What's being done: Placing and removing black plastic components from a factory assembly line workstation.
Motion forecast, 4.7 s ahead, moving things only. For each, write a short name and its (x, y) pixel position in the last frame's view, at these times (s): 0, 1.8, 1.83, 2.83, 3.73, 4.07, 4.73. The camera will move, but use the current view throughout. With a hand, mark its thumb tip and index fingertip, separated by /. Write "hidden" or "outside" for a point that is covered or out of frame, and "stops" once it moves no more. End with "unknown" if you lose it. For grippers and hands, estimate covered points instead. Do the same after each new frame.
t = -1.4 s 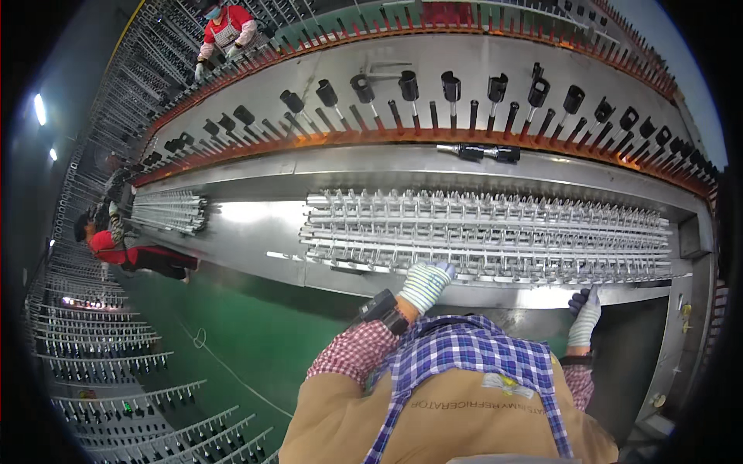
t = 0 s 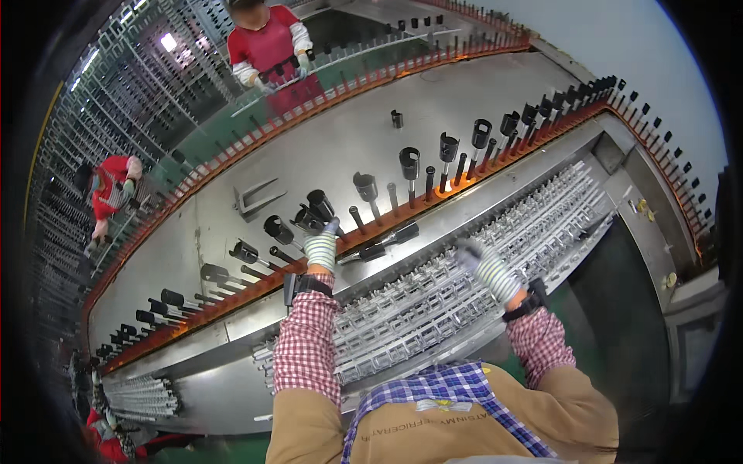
long silver metal rack bar: (467, 340) (424, 376) (424, 373) (468, 349) (443, 345) (447, 339) (474, 329)
black plastic cup-shaped component: (319, 206) (285, 410) (283, 409) (269, 411) (276, 391) (275, 384) (268, 391)
black plastic cup-shaped component: (308, 220) (322, 403) (317, 400) (297, 407) (310, 382) (310, 375) (293, 386)
black plastic cup-shaped component: hidden (371, 382) (365, 386) (325, 401) (345, 367) (345, 356) (321, 375)
black plastic cup-shaped component: hidden hidden hidden hidden (385, 356) (388, 343) (353, 369)
black plastic cup-shaped component: hidden hidden hidden (533, 173) (406, 381) (446, 366) (391, 357)
left hand: (336, 217)/(325, 219) (337, 398)/(328, 395) (335, 397)/(327, 393) (328, 394)/(319, 392) (370, 369)/(366, 379) (372, 368)/(358, 372) (351, 372)/(338, 371)
right hand: (459, 254)/(457, 244) (363, 399)/(363, 392) (366, 400)/(364, 390) (517, 156)/(506, 162) (400, 355)/(391, 360) (422, 362)/(416, 354) (496, 201)/(496, 197)

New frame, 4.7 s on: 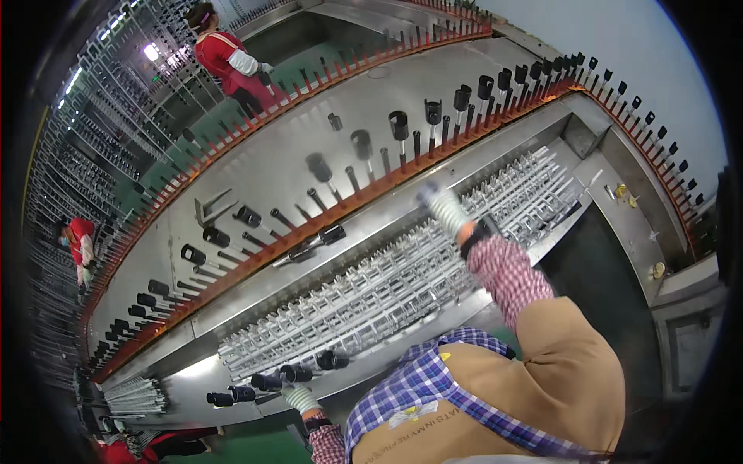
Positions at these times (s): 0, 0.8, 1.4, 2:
long silver metal rack bar: (413, 328) (410, 336) (405, 327) (405, 313)
black plastic cup-shaped component: (219, 399) (230, 384) (220, 389) (217, 387)
black plastic cup-shaped component: (241, 393) (251, 381) (243, 384) (238, 380)
black plastic cup-shaped component: (296, 374) (299, 374) (297, 363) (288, 358)
black plastic cup-shaped component: (332, 360) (331, 370) (333, 348) (321, 343)
black plastic cup-shaped component: hidden (475, 89) (378, 321) (363, 323)
black plastic cup-shaped component: hidden (478, 116) (404, 348) (407, 304)
left hand: (294, 377)/(282, 377) (352, 364)/(333, 368) (366, 353)/(345, 340) (348, 341)/(344, 347)
right hand: (419, 192)/(421, 187) (473, 109)/(468, 106) (389, 328)/(384, 329) (407, 320)/(405, 312)

